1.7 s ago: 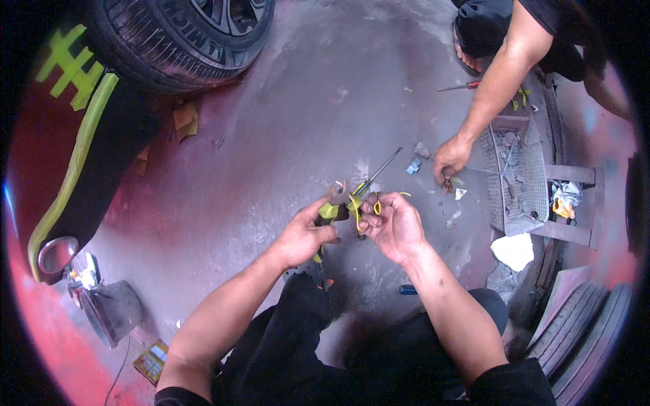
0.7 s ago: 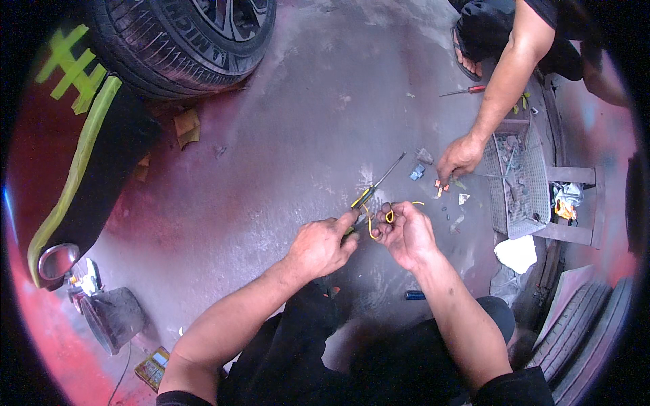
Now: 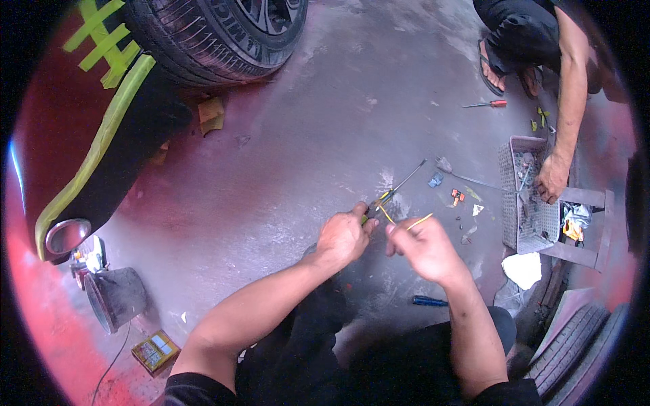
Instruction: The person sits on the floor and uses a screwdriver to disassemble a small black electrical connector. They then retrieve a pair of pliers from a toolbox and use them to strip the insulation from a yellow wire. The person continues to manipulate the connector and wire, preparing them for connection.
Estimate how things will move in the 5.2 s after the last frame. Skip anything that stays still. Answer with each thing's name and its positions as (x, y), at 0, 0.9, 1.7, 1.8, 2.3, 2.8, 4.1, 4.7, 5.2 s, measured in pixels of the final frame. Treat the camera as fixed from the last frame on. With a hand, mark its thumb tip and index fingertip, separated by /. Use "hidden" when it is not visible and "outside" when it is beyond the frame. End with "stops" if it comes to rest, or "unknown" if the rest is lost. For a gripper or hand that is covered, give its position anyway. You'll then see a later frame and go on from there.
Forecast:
green-and-black cutting pliers: (364, 218) (352, 214) (358, 203) (356, 208) (356, 209) (353, 203) (327, 232) (302, 232) (271, 211)
yellow wire: (398, 225) (374, 215) (390, 212) (373, 223) (383, 220) (394, 227) (398, 197) (361, 193) (323, 158)
left hand: (373, 225)/(360, 215) (352, 222)/(343, 214) (362, 211)/(352, 201) (359, 213)/(350, 204) (358, 216)/(347, 207) (355, 207)/(344, 200) (378, 208)/(366, 203) (344, 206)/(339, 203) (309, 175)/(301, 173)
right hand: (394, 230)/(393, 243) (369, 237)/(377, 209) (389, 210)/(391, 211) (371, 223)/(374, 229) (371, 217)/(370, 227) (391, 231)/(406, 224) (387, 205)/(394, 191) (356, 199)/(359, 202) (321, 169)/(324, 173)

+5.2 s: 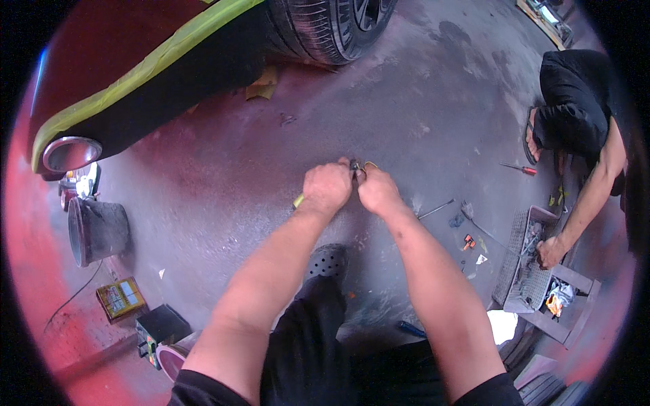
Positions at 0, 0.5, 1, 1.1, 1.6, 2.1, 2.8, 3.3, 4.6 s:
green-and-black cutting pliers: (303, 199) (354, 191) (324, 229) (319, 228) (308, 188) (335, 224) (398, 243) stops
yellow wire: (369, 164) (392, 189) (391, 198) (385, 200) (402, 215) (421, 232) (444, 256) (433, 240) hidden
left hand: (351, 176)/(342, 171) (353, 199)/(346, 191) (367, 211)/(363, 206) (364, 210)/(359, 206) (359, 177)/(353, 172) (350, 213)/(343, 196) (396, 258)/(394, 248) (416, 196)/(409, 201) (444, 274)/(440, 270)
right hand: (364, 175)/(363, 179) (388, 191)/(384, 195) (386, 201)/(381, 206) (382, 204)/(378, 209) (373, 176)/(374, 180) (419, 238)/(410, 235) (437, 259)/(432, 259) (448, 269)/(440, 256) (456, 268)/(450, 266)

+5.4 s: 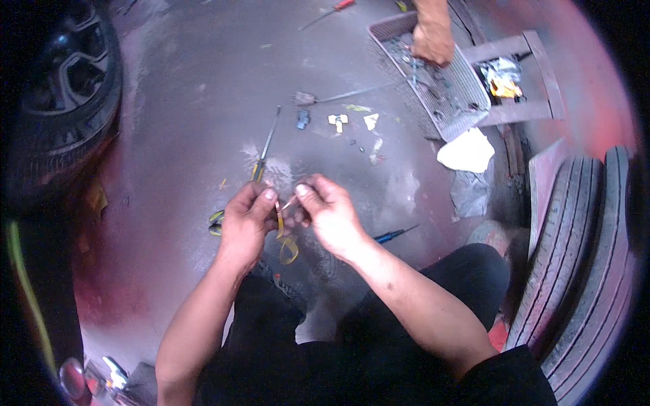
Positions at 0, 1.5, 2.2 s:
left hand: (272, 189)/(276, 198) (290, 197)/(288, 201) (272, 186)/(282, 194)
right hand: (299, 186)/(292, 192) (298, 187)/(293, 188) (312, 178)/(303, 184)

